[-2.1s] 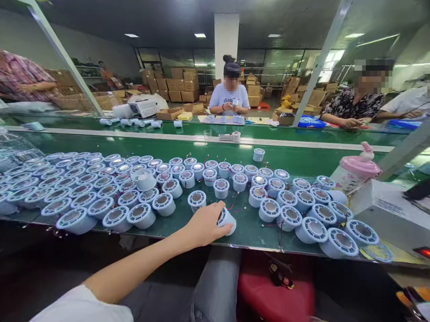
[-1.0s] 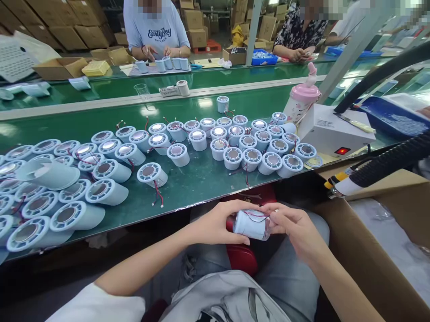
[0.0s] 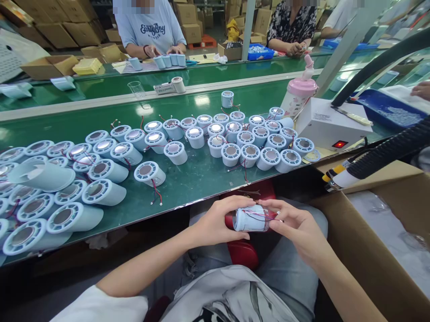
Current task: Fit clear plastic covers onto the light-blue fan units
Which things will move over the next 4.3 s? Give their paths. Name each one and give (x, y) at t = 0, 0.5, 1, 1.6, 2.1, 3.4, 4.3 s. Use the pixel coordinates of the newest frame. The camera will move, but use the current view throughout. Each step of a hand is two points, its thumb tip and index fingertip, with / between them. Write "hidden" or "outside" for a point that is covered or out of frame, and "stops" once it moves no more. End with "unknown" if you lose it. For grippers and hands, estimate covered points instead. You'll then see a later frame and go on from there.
light-blue fan unit: (251, 219) (247, 217) (250, 219) (248, 218) (248, 224) (251, 234) (251, 237)
clear plastic cover: (265, 220) (259, 214) (262, 216) (259, 215) (261, 227) (263, 238) (264, 239)
left hand: (252, 244)/(258, 205) (247, 235)/(255, 208) (250, 237)/(257, 208) (241, 231)/(255, 213) (251, 247)/(252, 204) (244, 268)/(259, 214) (245, 266)/(260, 218)
right hand: (268, 220)/(276, 229) (260, 215)/(262, 227) (263, 213)/(263, 222) (269, 209)/(261, 216) (261, 244)/(256, 223) (267, 221)/(261, 225) (261, 215)/(255, 255)

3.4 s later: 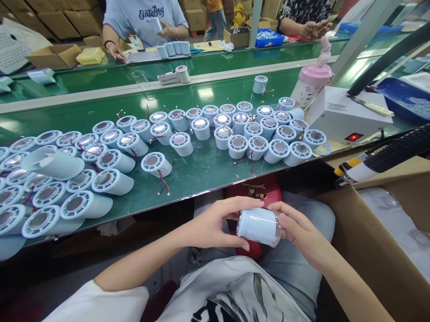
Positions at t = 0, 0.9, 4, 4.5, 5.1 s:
light-blue fan unit: (257, 225) (258, 227) (247, 84) stops
clear plastic cover: (270, 229) (271, 230) (247, 87) stops
light-blue fan unit: (156, 165) (156, 165) (161, 178) (240, 212) (256, 209)
clear plastic cover: hidden hidden hidden (265, 203) (270, 212)
left hand: (251, 257)/(266, 205) (252, 255)/(268, 209) (170, 174)/(174, 171) (249, 210)/(254, 209) (258, 232)/(267, 195)
right hand: (275, 213)/(267, 217) (267, 207)/(261, 245) unknown

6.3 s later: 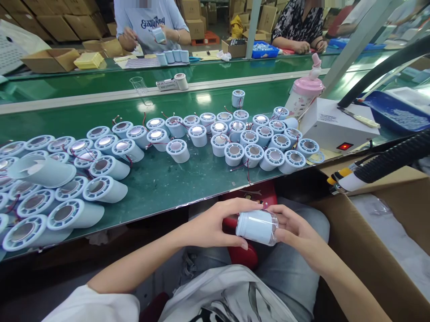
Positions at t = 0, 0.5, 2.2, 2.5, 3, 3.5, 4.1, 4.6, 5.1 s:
light-blue fan unit: (255, 226) (256, 228) hidden hidden (240, 94) stops
clear plastic cover: (269, 230) (270, 232) hidden hidden (239, 98) stops
light-blue fan unit: (177, 150) (177, 150) (177, 150) (177, 150) (173, 149) (217, 206) (236, 218) (245, 218) (252, 218)
right hand: (272, 229)/(266, 214) (273, 211)/(260, 224) unknown

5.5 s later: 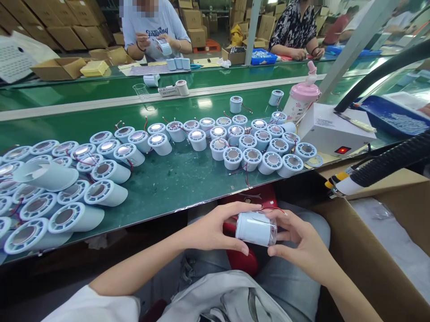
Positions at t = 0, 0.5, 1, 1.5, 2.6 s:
light-blue fan unit: (253, 228) (275, 213) (313, 200) (301, 216) (302, 242)
clear plastic cover: (269, 232) (291, 220) (326, 208) (328, 226) (324, 251)
left hand: (252, 259)/(262, 207) (277, 230)/(279, 194) (326, 199)/(322, 189) (299, 234)/(307, 201) (290, 270)/(317, 229)
right hand: (266, 248)/(265, 220) (290, 230)/(289, 211) (326, 211)/(321, 203) (307, 236)/(314, 216) (312, 222)/(294, 250)

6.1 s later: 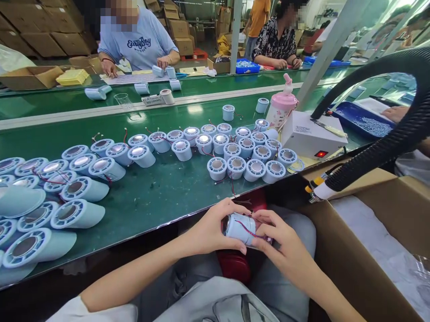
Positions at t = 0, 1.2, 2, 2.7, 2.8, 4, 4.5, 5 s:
light-blue fan unit: (241, 229) (253, 238) (255, 242) (258, 239) (258, 240) outside (11, 190) (11, 190)
clear plastic cover: (259, 234) (268, 243) (269, 246) (272, 245) (272, 246) outside (22, 193) (22, 193)
light-blue fan unit: (181, 149) (181, 149) (181, 149) (181, 149) (181, 149) (181, 149) (178, 153) (200, 210)
left hand: (249, 253)/(251, 219) (251, 268)/(260, 216) (251, 275)/(266, 223) (253, 269)/(266, 220) (253, 268)/(266, 219) outside (190, 159)/(178, 147) (204, 191)/(216, 207)
right hand: (253, 240)/(254, 249) (266, 261)/(265, 230) (274, 237)/(265, 228) (277, 224)/(262, 235) (277, 225)/(263, 235) unknown

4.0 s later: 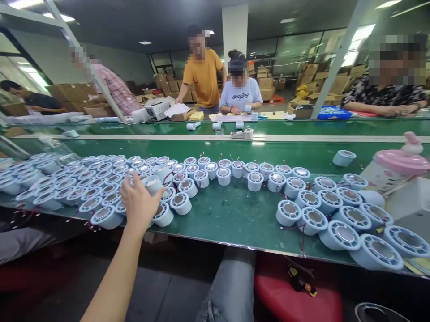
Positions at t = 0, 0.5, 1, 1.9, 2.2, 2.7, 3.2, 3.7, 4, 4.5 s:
light-blue fan unit: (152, 185) (167, 169) stops
clear plastic cover: (156, 188) (169, 172) stops
light-blue fan unit: (255, 181) (255, 176) (270, 239) (317, 290) (318, 292) (327, 307) (326, 306) (329, 313) (331, 317) outside
clear plastic cover: hidden hidden (310, 277) (344, 308) (342, 312) outside outside outside outside outside
left hand: (165, 186)/(144, 174) (265, 184)/(256, 171) (279, 221)/(287, 244) outside/(332, 277) (320, 320)/(329, 273) outside/(344, 288) outside/(339, 280) outside/(345, 292) outside/(350, 299) outside/(355, 305)

